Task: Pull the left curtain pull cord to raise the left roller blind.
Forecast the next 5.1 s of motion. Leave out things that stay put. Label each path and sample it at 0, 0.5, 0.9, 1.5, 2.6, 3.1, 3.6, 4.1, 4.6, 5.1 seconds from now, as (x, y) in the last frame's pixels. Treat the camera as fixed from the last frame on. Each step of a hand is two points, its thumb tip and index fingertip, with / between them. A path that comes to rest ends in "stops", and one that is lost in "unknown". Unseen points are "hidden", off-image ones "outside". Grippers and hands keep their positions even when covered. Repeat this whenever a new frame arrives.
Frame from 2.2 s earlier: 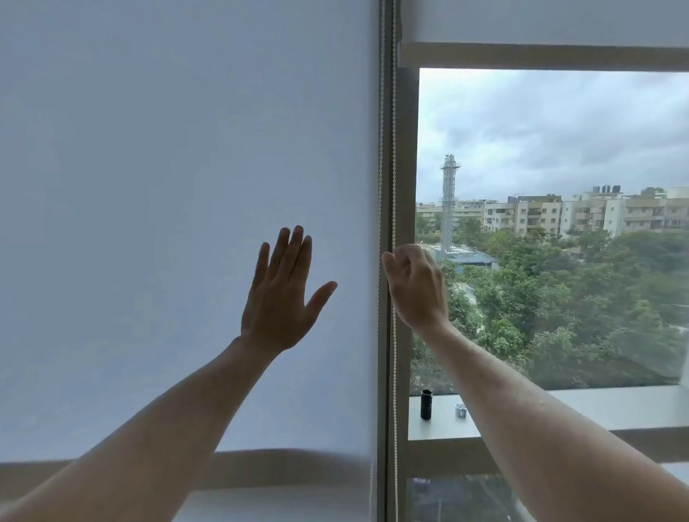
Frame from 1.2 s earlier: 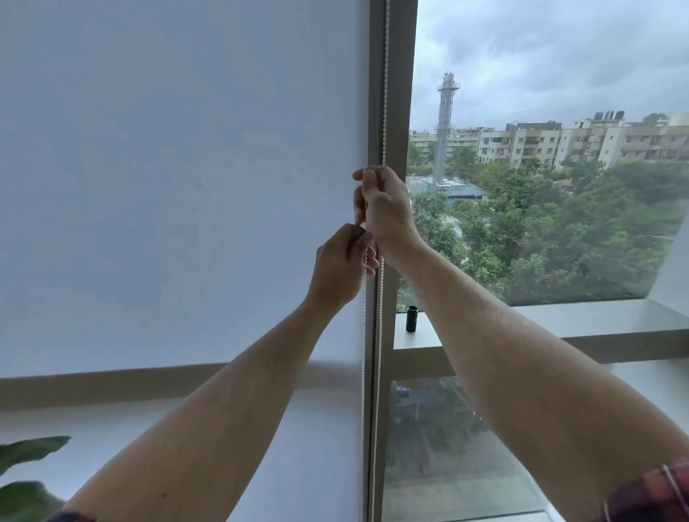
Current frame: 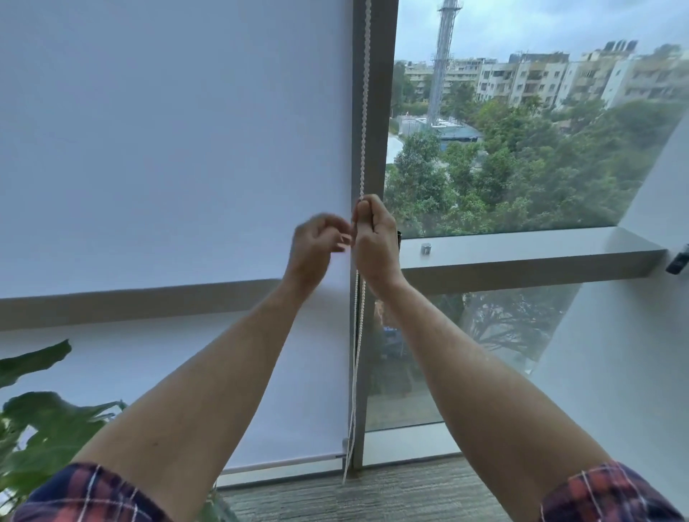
white beaded pull cord: (360, 231) (365, 232) (355, 227) (362, 252) (357, 212) (355, 199) (366, 214) (363, 191) (357, 174) (346, 185)
white roller blind: (174, 226) (166, 219) (153, 215) (155, 226) (162, 208) (167, 199) (167, 207) (164, 206) (159, 186) (152, 186)
left hand: (338, 237)/(351, 233) (369, 179)/(387, 198) (344, 210)/(365, 220) (364, 261)/(383, 277) (346, 185)/(364, 204) (350, 207)/(356, 230) (320, 163)/(344, 182) (362, 63)/(387, 102) (357, 164)/(374, 193) (344, 183)/(350, 214)
right hand: (362, 204)/(354, 220) (359, 251)/(344, 251) (368, 222)/(351, 220) (358, 164)/(349, 181) (364, 210)/(355, 226) (361, 104)/(348, 133) (375, 168)/(364, 194) (366, 194)/(360, 221) (379, 105)/(350, 115) (338, 90)/(338, 119)

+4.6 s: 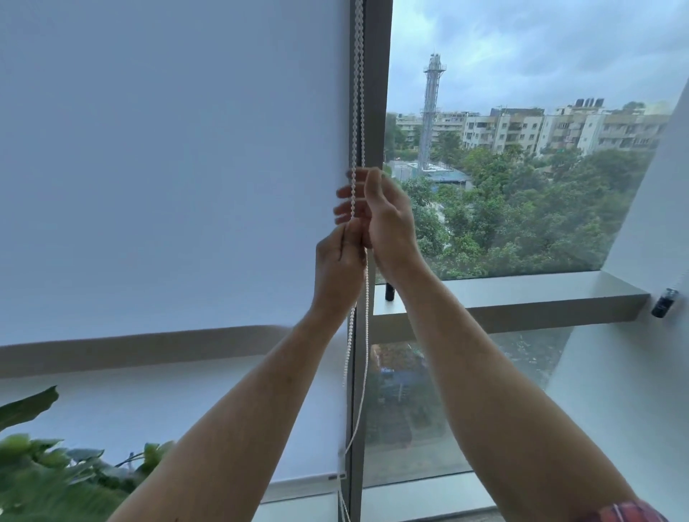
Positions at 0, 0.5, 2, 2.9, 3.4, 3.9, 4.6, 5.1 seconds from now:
white beaded pull cord: (354, 231) (345, 241) (357, 248) (351, 262) (339, 262) (351, 234) (353, 274) (357, 238)
white roller blind: (174, 242) (167, 243) (184, 229) (177, 238) (178, 229) (177, 212) (181, 199) (185, 203)
left hand: (354, 223)/(370, 249) (343, 238)/(348, 267) (351, 229)/(361, 256) (317, 274)/(344, 279) (333, 150)/(362, 162) (343, 198)/(360, 215) (349, 314)/(364, 326) (347, 144)/(366, 145)
right hand: (373, 173)/(348, 181) (338, 163)/(338, 188) (382, 253)/(358, 260) (354, 206)/(343, 232) (337, 288)/(334, 311) (364, 239)/(339, 241) (352, 219)/(344, 240) (352, 252)/(345, 275)

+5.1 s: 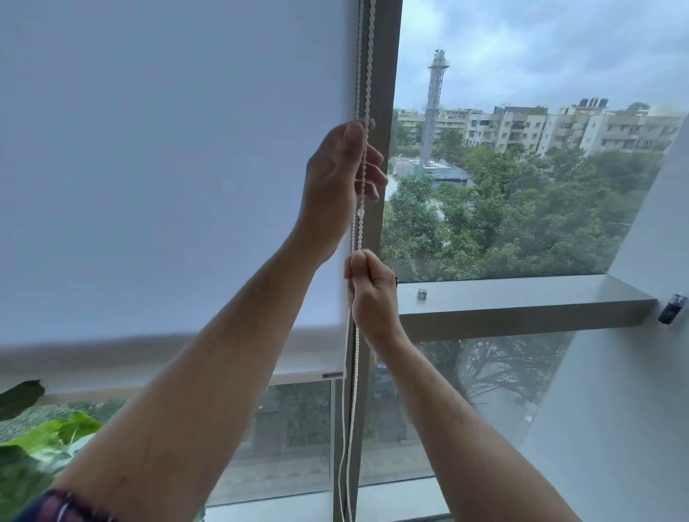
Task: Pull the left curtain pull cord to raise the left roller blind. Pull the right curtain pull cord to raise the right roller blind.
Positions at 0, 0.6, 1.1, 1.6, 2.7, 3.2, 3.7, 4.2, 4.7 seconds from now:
white beaded pull cord: (360, 237) (354, 259) (353, 248) (360, 228) (352, 216) (357, 228) (358, 206) (363, 187) (347, 195)
white roller blind: (175, 196) (174, 172) (158, 172) (158, 149) (147, 104) (149, 95) (155, 65) (158, 38) (148, 20)
left hand: (352, 136)/(373, 137) (348, 251)/(360, 264) (347, 268)/(356, 286) (323, 282)/(348, 291) (345, 229)/(356, 255) (353, 237)/(367, 270) (351, 106)/(372, 124) (362, 151)/(379, 173) (345, 207)/(362, 226)
right hand: (354, 251)/(346, 276) (368, 258)/(353, 250) (354, 132)/(339, 149) (356, 219)/(345, 236) (373, 117)/(347, 122) (364, 132)/(348, 157) (352, 225)/(346, 252) (367, 233)/(342, 245) (364, 51)/(334, 58)

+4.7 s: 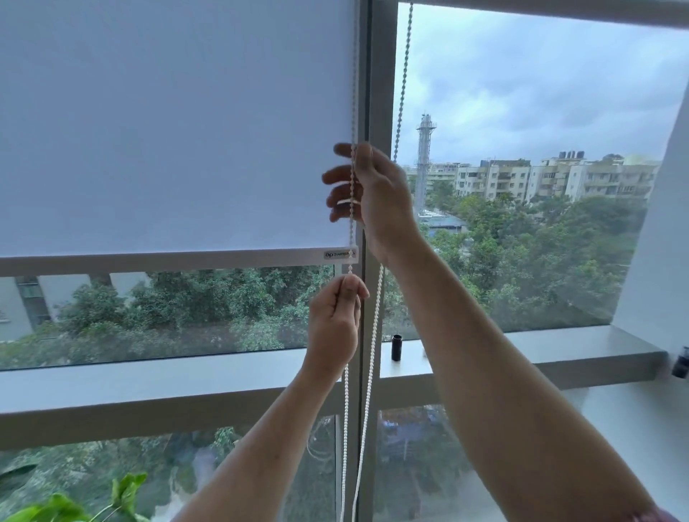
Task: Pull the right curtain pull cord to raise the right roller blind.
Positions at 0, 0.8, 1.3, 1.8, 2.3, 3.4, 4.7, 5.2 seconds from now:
white beaded pull cord: (351, 269) (366, 230) (367, 200) (357, 168) (362, 133) (366, 32) (347, 37) outside
white roller blind: (179, 135) (155, 80) (140, 26) outside outside outside outside outside
left hand: (349, 280)/(366, 298) (334, 232)/(360, 253) (372, 128)/(400, 153) (358, 156)/(381, 182) (363, 191)/(384, 219) outside/(382, 17) outside outside
right hand: (363, 151)/(336, 156) (361, 234)/(349, 255) (360, 253)/(352, 279) (381, 132)/(349, 154) outside (370, 112)/(330, 149) (338, 83)/(323, 111) outside

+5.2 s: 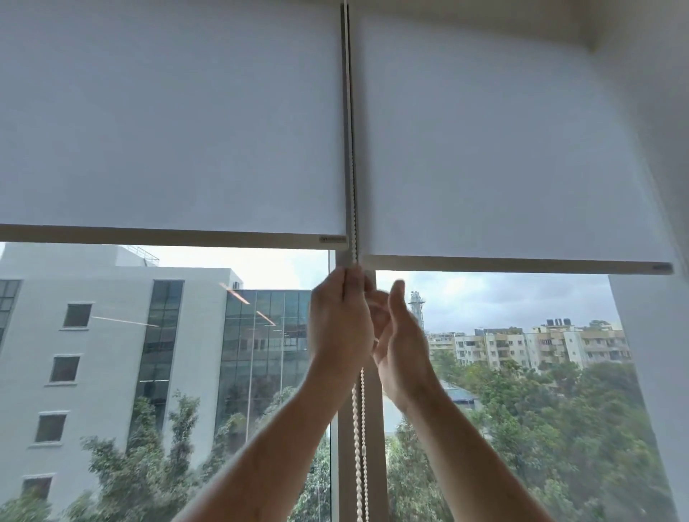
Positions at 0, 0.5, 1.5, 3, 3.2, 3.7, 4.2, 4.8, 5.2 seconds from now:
white beaded pull cord: (355, 274) (354, 322) (349, 289) (336, 238) (347, 234) (349, 222) (348, 195) (349, 206) (345, 196)
white roller blind: (172, 123) (160, 89) (147, 31) outside outside outside outside outside outside
left hand: (352, 266)/(377, 291) (356, 360)/(371, 386) (346, 204)/(366, 226) (340, 167)/(359, 177) (334, 176)/(359, 190) (351, 237)/(373, 260) (312, 236)/(336, 246) (349, 138)/(366, 166) (345, 177)/(365, 203)
right hand: (390, 282)/(341, 297) (350, 251)/(333, 255) (342, 319)/(328, 346) (336, 260)/(327, 289) (338, 265)/(321, 289) (347, 140)/(329, 152) (353, 181)/(335, 199) (339, 231)/(329, 258) (380, 163)/(345, 189)

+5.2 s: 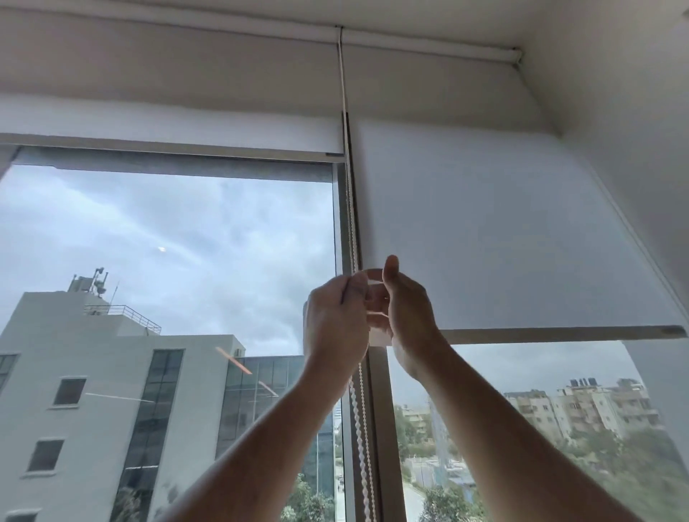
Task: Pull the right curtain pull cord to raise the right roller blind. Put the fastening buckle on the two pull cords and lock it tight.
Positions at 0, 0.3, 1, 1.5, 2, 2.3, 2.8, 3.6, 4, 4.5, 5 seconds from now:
white beaded pull cord: (357, 291) (370, 323) (358, 291) (357, 296) (346, 299) (344, 305) (345, 359) outside outside outside outside
white roller blind: (170, 88) (158, 80) (158, 72) (151, 64) (140, 63) (130, 63) (166, 89) hidden hidden hidden hidden
left hand: (357, 273)/(377, 297) (377, 354)/(391, 378) (342, 239)/(357, 269) (351, 272)/(367, 292) (339, 303)/(365, 321) (342, 320)/(363, 346) (349, 381)/(357, 412) outside outside outside outside
right hand: (387, 258)/(356, 280) (366, 262)/(345, 256) (357, 303)/(348, 332) (357, 334)/(342, 374) (352, 257)/(334, 272) (347, 287)/(337, 282) (336, 332)/(325, 332) outside outside outside outside

